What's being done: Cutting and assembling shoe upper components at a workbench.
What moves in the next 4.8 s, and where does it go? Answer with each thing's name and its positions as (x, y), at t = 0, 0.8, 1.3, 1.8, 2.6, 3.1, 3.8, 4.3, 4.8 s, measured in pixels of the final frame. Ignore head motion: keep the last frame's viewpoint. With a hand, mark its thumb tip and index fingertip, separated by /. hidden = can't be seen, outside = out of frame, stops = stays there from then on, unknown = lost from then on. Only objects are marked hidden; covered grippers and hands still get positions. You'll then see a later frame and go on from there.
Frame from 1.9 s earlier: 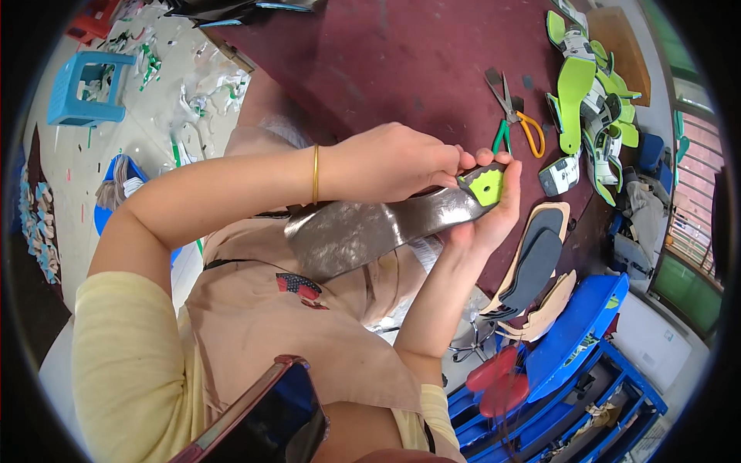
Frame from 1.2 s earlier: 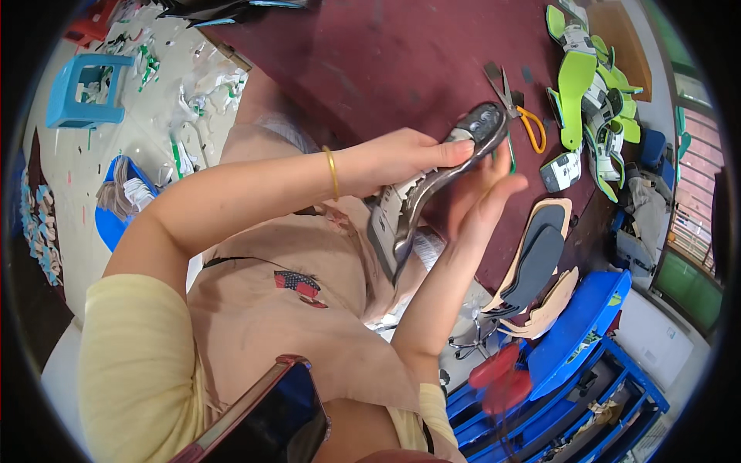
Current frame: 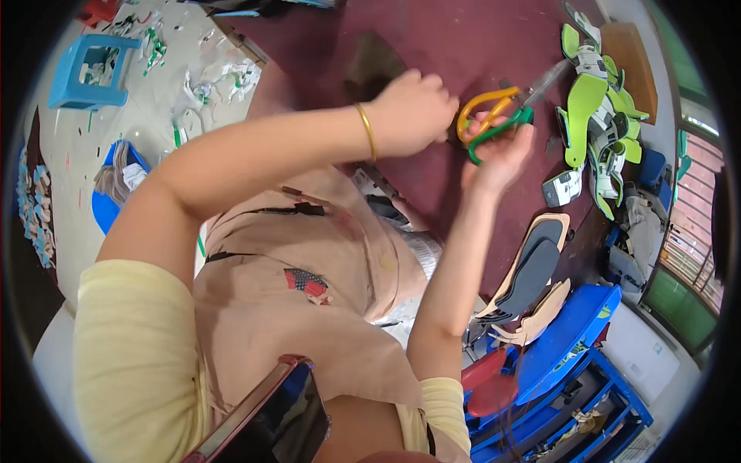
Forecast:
dark leather-wrapped green insole: (382, 75) (413, 78) hidden hidden hidden hidden hidden hidden hidden
scissors with green and orange handles: (516, 106) (538, 85) (523, 116) stops
dark gray leather cover piece: hidden hidden hidden hidden (534, 264) (534, 264) (534, 264) (535, 281) (440, 151)
clear plastic backing film: hidden hidden hidden hidden (537, 250) (538, 247) (535, 285) hidden hidden
left hand: (435, 127)/(452, 91) (378, 43)/(362, 23) outside (491, 168)/(492, 164) (494, 157)/(493, 155) (519, 237)/(532, 236) (526, 267)/(529, 261) (534, 268)/(546, 254) (452, 40)/(472, 73)
right hand: (539, 134)/(507, 127) (513, 101)/(504, 108) (314, 391)/(269, 370) outside/(326, 456) (533, 242)/(539, 247) (535, 243)/(537, 247) (539, 308)/(542, 299) outside/(486, 462) (480, 146)/(511, 129)

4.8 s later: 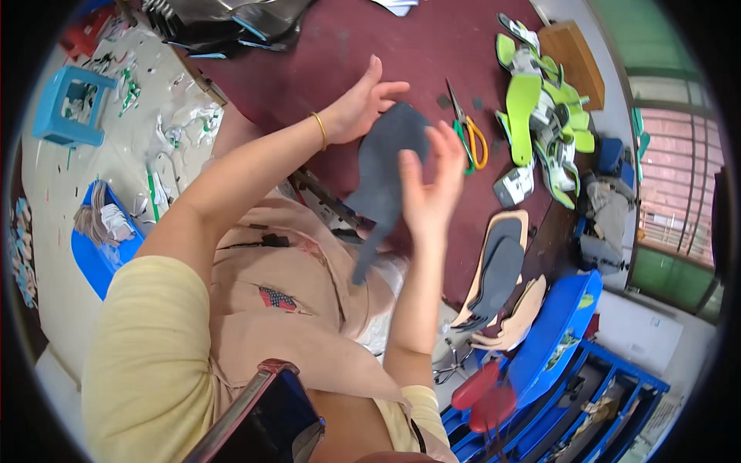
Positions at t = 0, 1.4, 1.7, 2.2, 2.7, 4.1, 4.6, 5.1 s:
dark gray leather cover piece: (386, 168) (386, 147) (379, 129) (384, 143) (393, 173) (415, 168) stops
green insole with white printed underside: (521, 112) (500, 222) (448, 201) (467, 245) (433, 213) (423, 193) (427, 198) (422, 194)
left hand: (385, 67)/(409, 95) (396, 106)/(385, 73) (462, 173)/(469, 162) (374, 91)/(354, 75) (400, 141)/(425, 151) (391, 121)/(438, 167) (392, 126)/(439, 175) (398, 136)/(441, 177)
right hand: (417, 155)/(443, 135) (517, 214)/(482, 213) (427, 232)/(421, 210) (445, 273)/(442, 232) (384, 247)/(409, 232) (375, 231)/(407, 213) stops

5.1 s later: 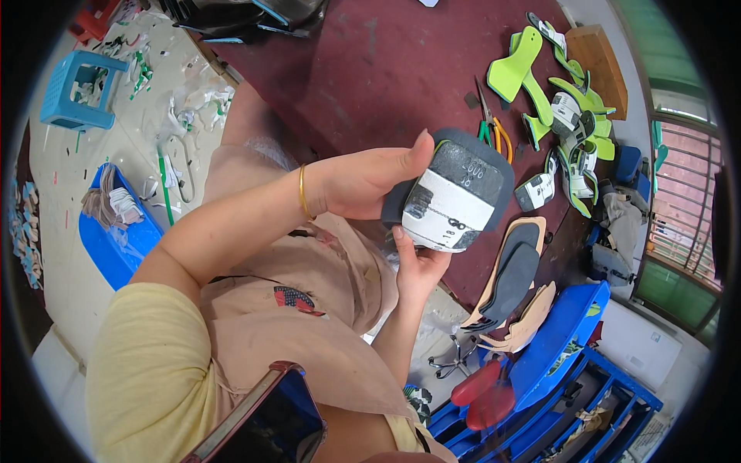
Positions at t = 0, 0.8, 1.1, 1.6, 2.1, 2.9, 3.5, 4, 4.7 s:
dark gray leather cover piece: (449, 179) (398, 185) (386, 181) (394, 175) (401, 186) (396, 192) (425, 159) (440, 168) (441, 223)
green insole with white printed underside: (449, 199) (436, 206) (422, 204) (428, 190) (433, 193) (430, 203) (449, 175) (454, 199) (443, 238)
left hand: (435, 141)/(473, 185) (440, 127)/(466, 144) (438, 127)/(453, 147) (454, 123)/(461, 143) (440, 156)/(451, 157) (445, 159)/(452, 162) (453, 194)/(463, 172) (458, 219)/(459, 196) (462, 203)/(455, 217)
right hand: (396, 231)/(426, 214) (437, 226)/(443, 199) (444, 228)/(444, 192) (465, 225)/(447, 190) (462, 221)/(447, 197) (466, 224)/(450, 199) (458, 214)/(468, 189) (459, 227)/(463, 199) (483, 242)/(452, 210)

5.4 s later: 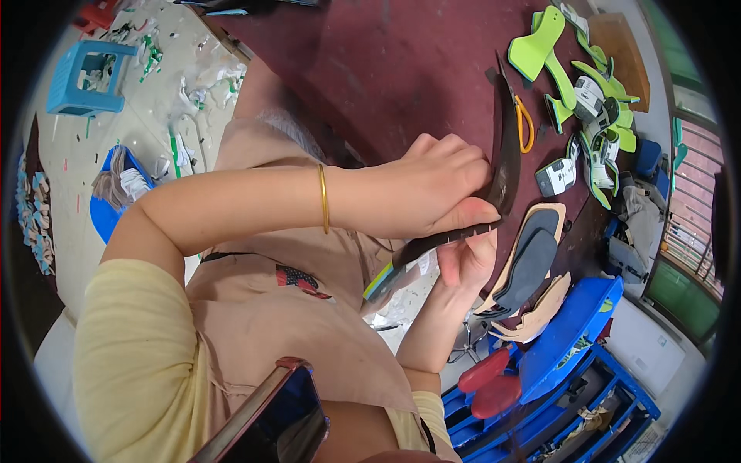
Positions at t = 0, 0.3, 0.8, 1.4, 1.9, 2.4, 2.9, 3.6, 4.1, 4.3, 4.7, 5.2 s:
dark gray leather cover piece: (492, 203) (473, 177) (489, 174) (483, 184) (477, 176) (439, 134) (451, 147) (432, 57) (441, 95) (445, 109) (448, 126) (459, 163)
green insole with white printed underside: (446, 237) (478, 195) (472, 174) (463, 178) (463, 176) (444, 134) (447, 146) (438, 75) (443, 101) (443, 101) (442, 101) (380, 142)
left hand: (480, 223)/(473, 195) (456, 232)/(452, 187) (460, 155)/(422, 181) (450, 131)/(440, 155) (475, 175)/(463, 146) (469, 169)/(474, 154) (458, 178)/(485, 146) (477, 135)/(465, 124) (466, 132)/(460, 124) (465, 137)/(462, 126) (451, 155)/(453, 131) (436, 180)/(415, 145)
right hand: (482, 227)/(471, 192) (480, 217)/(477, 192) (452, 196)/(467, 186) (465, 195)/(470, 178) (462, 198)/(466, 178) (448, 186)/(454, 172) (513, 173)/(474, 148) (451, 146)/(465, 135) (481, 152)/(481, 150) (474, 157)/(476, 155) (468, 155)/(476, 155) (522, 211)/(525, 202)

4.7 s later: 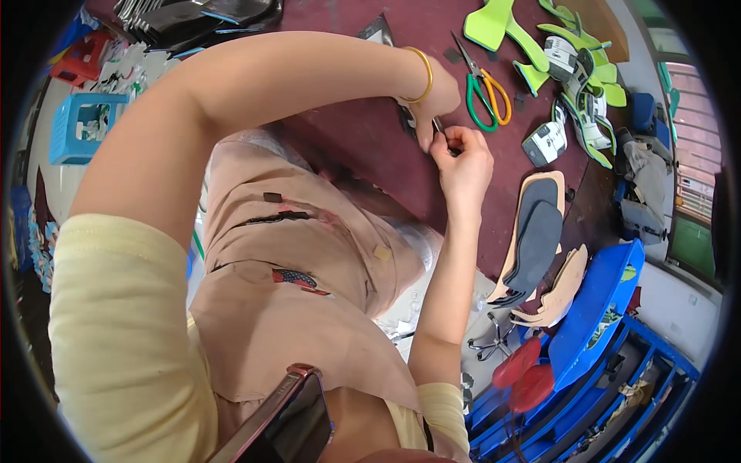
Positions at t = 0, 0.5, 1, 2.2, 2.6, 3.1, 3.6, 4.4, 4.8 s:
scissors with green and orange handles: (479, 80) (479, 80) (479, 80) (455, 143) (426, 156) (411, 146) (474, 81) (484, 89) (484, 89)
dark gray leather cover piece: (411, 110) (416, 139) (358, 149) (306, 179) (345, 183) (349, 178) (362, 122) (389, 179) (394, 177)
green insole with white printed underside: (399, 87) (332, 137) (340, 158) (293, 184) (318, 194) (320, 191) (354, 124) (378, 172) (390, 168)
left hand: (420, 138)/(418, 114) (393, 161)/(369, 133) (386, 128)/(368, 132) (349, 59)/(354, 89) (397, 84)/(395, 111) (381, 83)/(378, 114) (392, 66)/(392, 77) (420, 97)/(430, 115) (436, 97)/(432, 114)
right hand: (438, 134)/(448, 132) (497, 173)/(500, 165) (408, 152)/(410, 150) (428, 167)/(461, 111) (400, 217)/(427, 129) (395, 158)/(409, 128) (441, 104)/(465, 90) (422, 133)/(422, 147) (426, 119)/(431, 148)

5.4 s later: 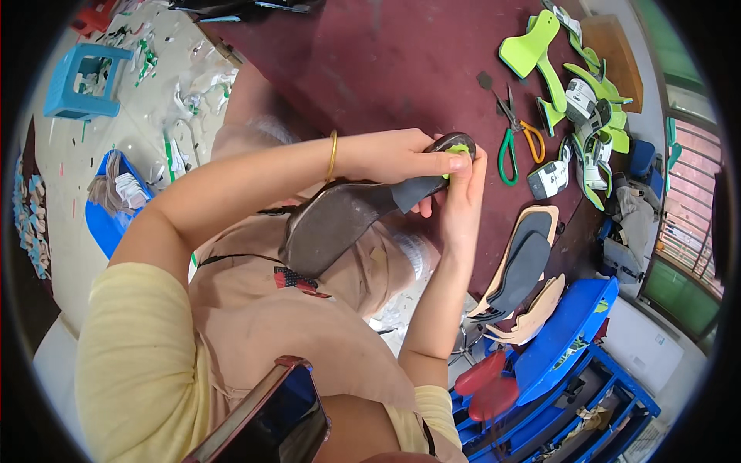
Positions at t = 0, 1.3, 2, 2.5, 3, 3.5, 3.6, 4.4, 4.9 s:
scissors with green and orange handles: (515, 130) (515, 130) (515, 130) (515, 130) (518, 118) (465, 74) (439, 86) (511, 177) hidden
dark gray leather cover piece: (353, 208) (375, 211) (429, 204) (392, 74) (392, 91) (387, 99) (390, 95) hidden hidden
green insole with white printed underside: (376, 199) (392, 209) (427, 192) (415, 90) (414, 106) (400, 104) (411, 105) hidden hidden
left hand: (462, 158)/(440, 192) (457, 194)/(435, 184) (458, 148)/(463, 166) (448, 130)/(455, 109) (428, 130)/(444, 109) (376, 90)/(375, 87) (380, 94)/(377, 90) (453, 43)/(456, 22) (490, 90)/(487, 79)
right hand: (477, 153)/(452, 143) (522, 179)/(508, 162) (480, 156)/(468, 129) (496, 141)/(530, 141) (533, 139)/(500, 132) (486, 108)/(444, 104) (469, 113)/(432, 110) (502, 175)/(527, 181) (516, 84)/(521, 88)

